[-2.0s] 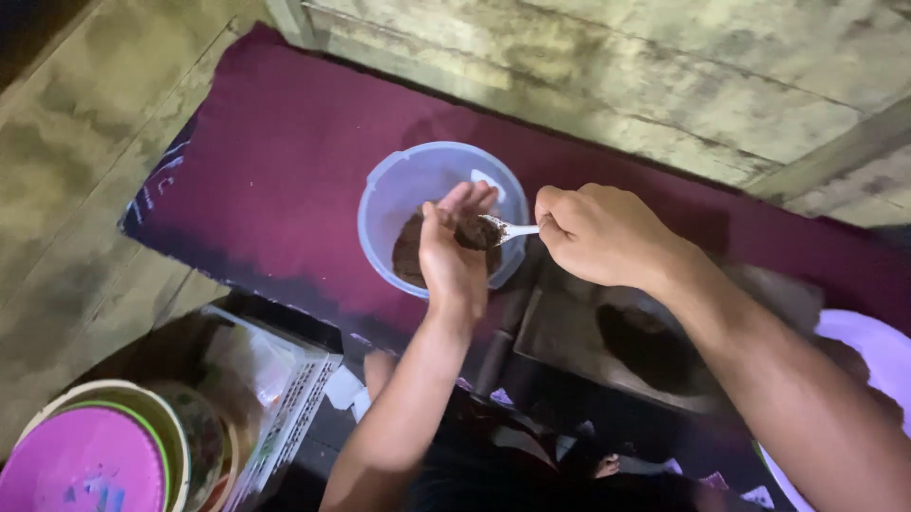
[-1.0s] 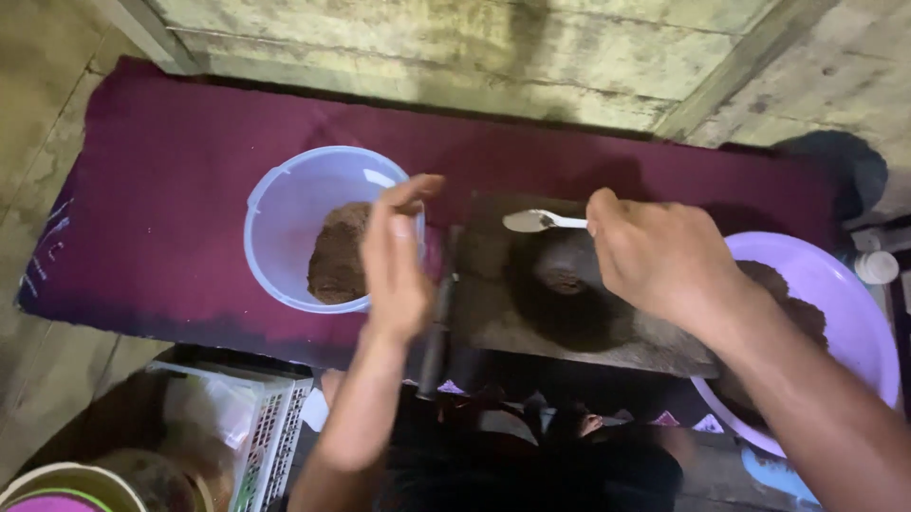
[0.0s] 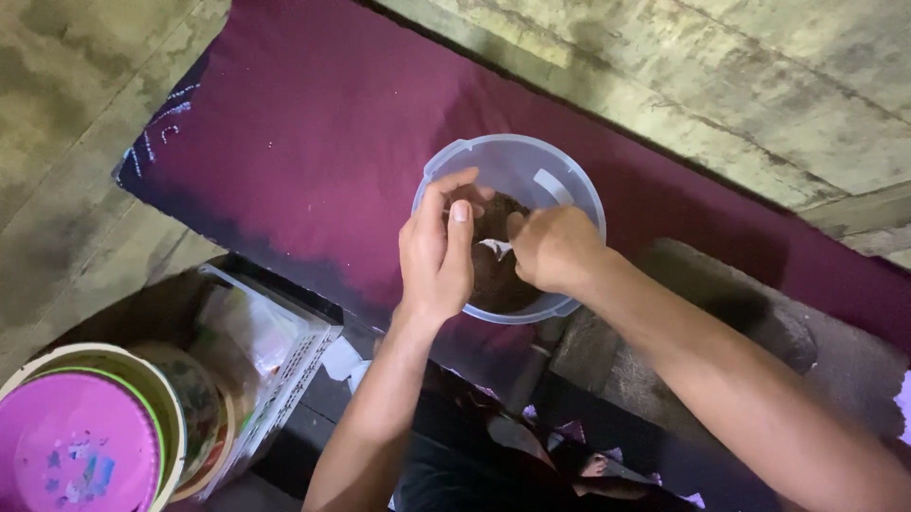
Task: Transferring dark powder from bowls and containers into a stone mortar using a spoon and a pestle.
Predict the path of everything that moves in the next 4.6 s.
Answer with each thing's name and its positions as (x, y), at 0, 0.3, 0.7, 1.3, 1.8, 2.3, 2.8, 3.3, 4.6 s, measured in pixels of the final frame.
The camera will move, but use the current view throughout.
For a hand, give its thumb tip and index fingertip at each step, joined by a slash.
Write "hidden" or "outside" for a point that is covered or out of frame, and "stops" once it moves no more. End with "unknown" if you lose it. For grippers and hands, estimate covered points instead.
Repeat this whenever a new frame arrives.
white plastic spoon: (503, 247) (512, 248) (550, 240) (726, 321) (750, 386) (749, 267) (531, 238) (514, 266) (572, 256)
left hand: (456, 202)/(475, 176) (454, 203)/(474, 178) (410, 177)/(448, 155) (584, 237)/(662, 233) (724, 289)/(762, 293) (555, 224)/(573, 212) (464, 211)/(474, 194) (466, 211)/(474, 192) (478, 214)/(485, 203)
right hand: (518, 249)/(534, 252) (529, 242)/(550, 247) (590, 227)/(594, 251) (807, 307)/(795, 343) (795, 405)/(790, 392) (819, 295)/(803, 289) (555, 233)/(558, 235) (530, 259)/(541, 261) (605, 243)/(620, 250)

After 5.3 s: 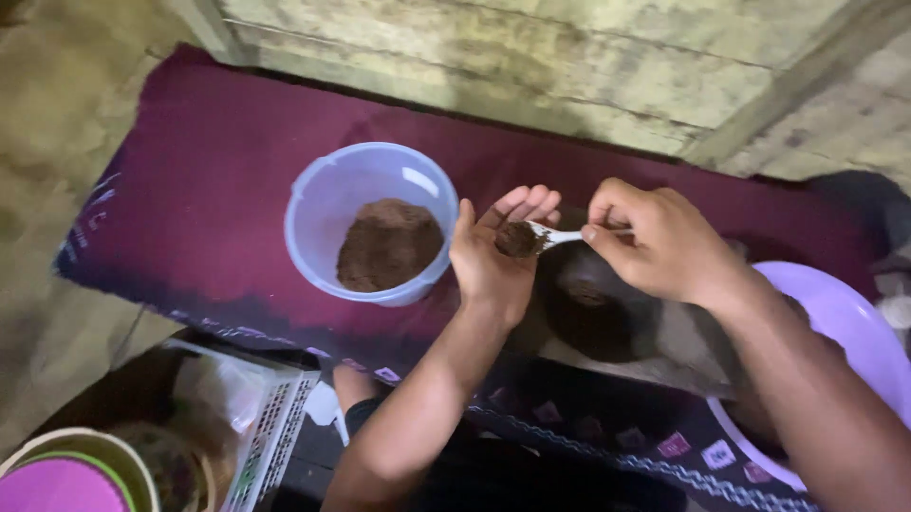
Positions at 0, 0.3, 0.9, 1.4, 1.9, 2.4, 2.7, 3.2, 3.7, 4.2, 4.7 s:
white plastic spoon: (555, 236) (641, 276) (526, 203) (378, 222) (375, 248) (395, 220) (424, 216) (616, 242) (609, 230) (406, 216) (395, 237)
left hand: (464, 200)/(523, 193) (547, 208)/(575, 202) (327, 186)/(365, 174) (287, 191)/(297, 175) (292, 190)/(304, 176) (281, 181)/(295, 165) (322, 225)/(352, 196) (500, 193)/(553, 187) (449, 181)/(486, 177) (323, 189)/(330, 182) (317, 187)/(327, 181)
right hand: (596, 232)/(597, 228) (675, 285)/(675, 275) (569, 209)/(568, 207) (397, 216)/(408, 222) (389, 236)/(402, 245) (416, 211)/(426, 220) (450, 204)/(455, 214) (664, 245)/(655, 253) (647, 242)/(650, 246) (431, 212)/(432, 213) (409, 240)/(420, 235)

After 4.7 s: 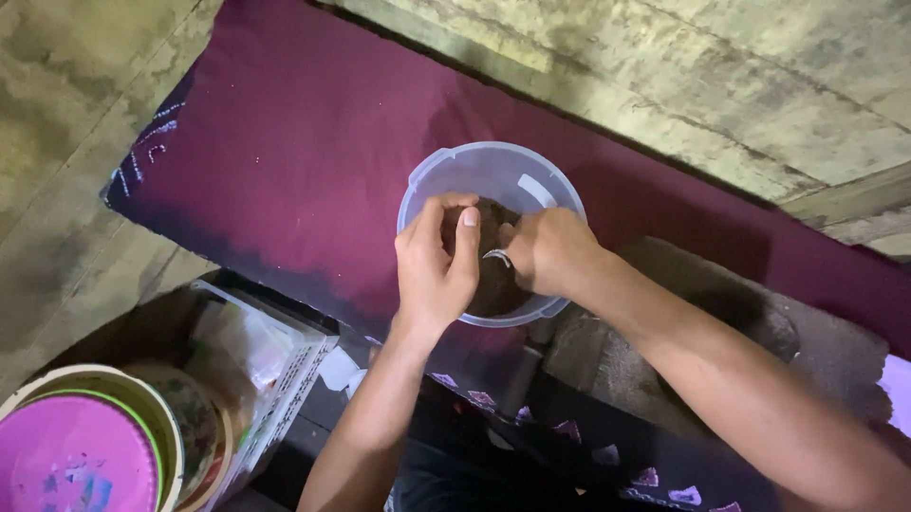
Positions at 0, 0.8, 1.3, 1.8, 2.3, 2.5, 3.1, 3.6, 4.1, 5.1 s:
white plastic spoon: (498, 255) (551, 260) (712, 320) (784, 390) (761, 360) (790, 337) (524, 261) (547, 275) (677, 322) hidden
left hand: (468, 208)/(477, 200) (403, 193)/(428, 178) (540, 239)/(598, 229) (716, 289)/(731, 278) (703, 296)/(724, 292) (682, 284)/(700, 281) (486, 218)/(494, 213) (506, 232)/(515, 232) (883, 468)/(885, 457) outside
right hand: (513, 261)/(527, 257) (573, 236)/(583, 259) (719, 291)/(709, 304) (796, 390)/(790, 388) (785, 369)/(777, 370) (803, 345)/(813, 353) (545, 251)/(539, 247) (552, 253)/(558, 246) outside outside

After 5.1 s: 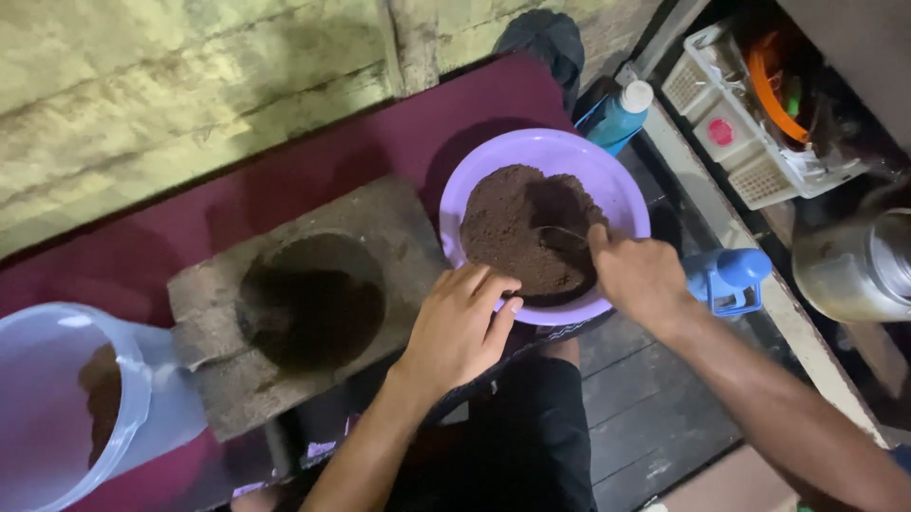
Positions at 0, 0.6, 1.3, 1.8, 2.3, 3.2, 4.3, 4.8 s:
metal spoon: (572, 235) (548, 245) (561, 215) (553, 244) (588, 231) (570, 247) (543, 274) (558, 297)
left hand: (513, 300)/(516, 290) (501, 304)/(503, 291) (503, 306)/(504, 292) (510, 307)/(506, 296) (543, 324)/(538, 321) (542, 319)/(535, 332) stops
right hand: (614, 262)/(603, 241) (580, 264)/(578, 250) (597, 237)/(592, 225) (572, 254)/(578, 254) (617, 264)/(615, 252) (584, 249)/(587, 259) (560, 292)/(566, 283) (579, 300)/(599, 307)

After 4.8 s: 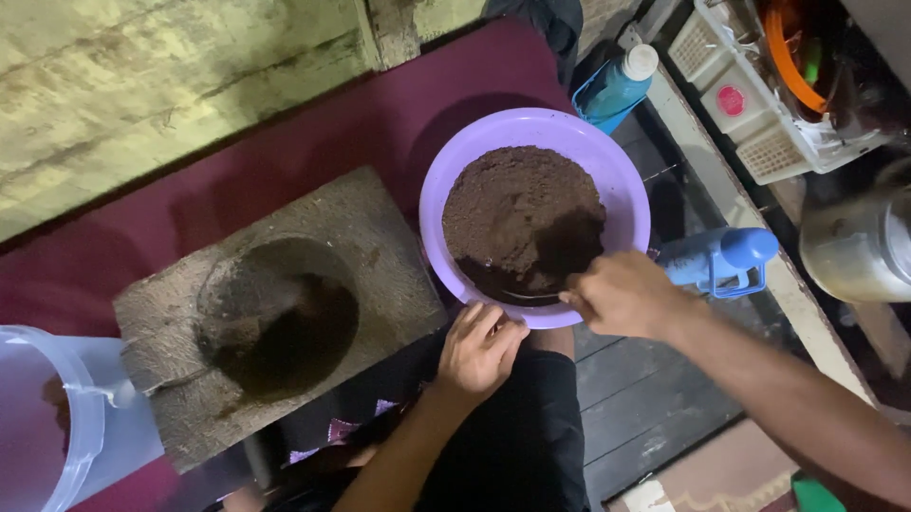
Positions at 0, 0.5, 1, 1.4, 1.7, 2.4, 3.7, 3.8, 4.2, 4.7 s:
metal spoon: (548, 296) (554, 226) (561, 237) (554, 233) (553, 197) (562, 192) (379, 235) (391, 256) (406, 260) (295, 284)
left hand: (528, 325)/(515, 338) (527, 322)/(512, 338) (525, 322)/(515, 337) (527, 322)/(513, 338) (527, 322)/(513, 339) (524, 324)/(515, 335) (170, 381)/(181, 353) (169, 372)/(169, 359) (145, 382)/(148, 366) (133, 388)/(146, 372)
right hand: (570, 300)/(591, 306) (586, 232)/(606, 238) (573, 240)/(596, 245) (590, 248)/(581, 242) (579, 232)/(589, 238) (598, 231)/(590, 222) (436, 252)/(429, 239) (441, 303)/(442, 276) (465, 323)/(470, 295) (357, 321)/(363, 312)

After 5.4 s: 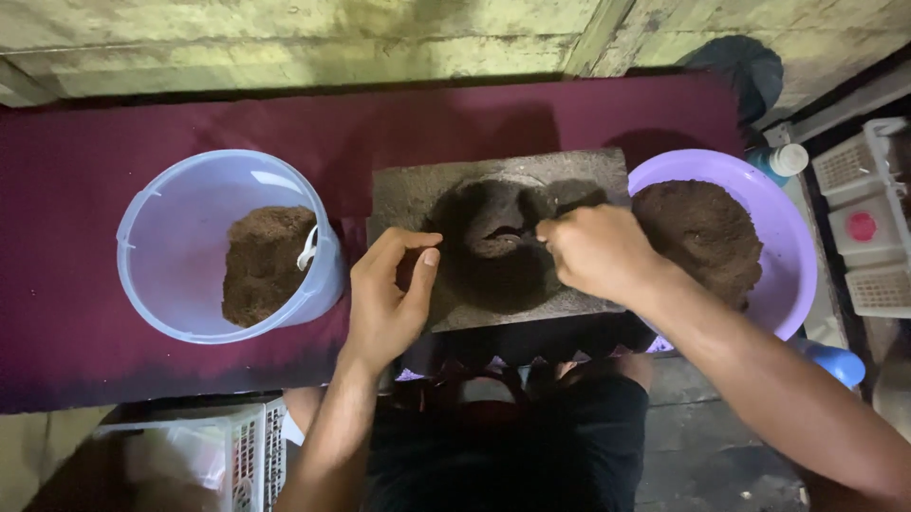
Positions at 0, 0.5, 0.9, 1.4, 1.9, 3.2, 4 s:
metal spoon: (527, 232) (551, 251) stops
rectangular stone mortar: (498, 242) (508, 239) (507, 242) (509, 258) (506, 284) stops
long dark pestle: (391, 366) (391, 366) (391, 366) hidden hidden (358, 300) (348, 307)
left hand: (428, 245)/(441, 240) (368, 254)/(359, 186) (365, 234)/(362, 196) (373, 241)/(368, 204) (368, 285)/(356, 226) (373, 365)/(362, 351) (370, 393)/(363, 380)
right hand: (559, 252)/(555, 248) (640, 191)/(623, 168) (618, 186)/(616, 140) (621, 199)/(621, 152) (619, 228)/(617, 179) (385, 339)/(374, 321) (389, 342)/(378, 321)

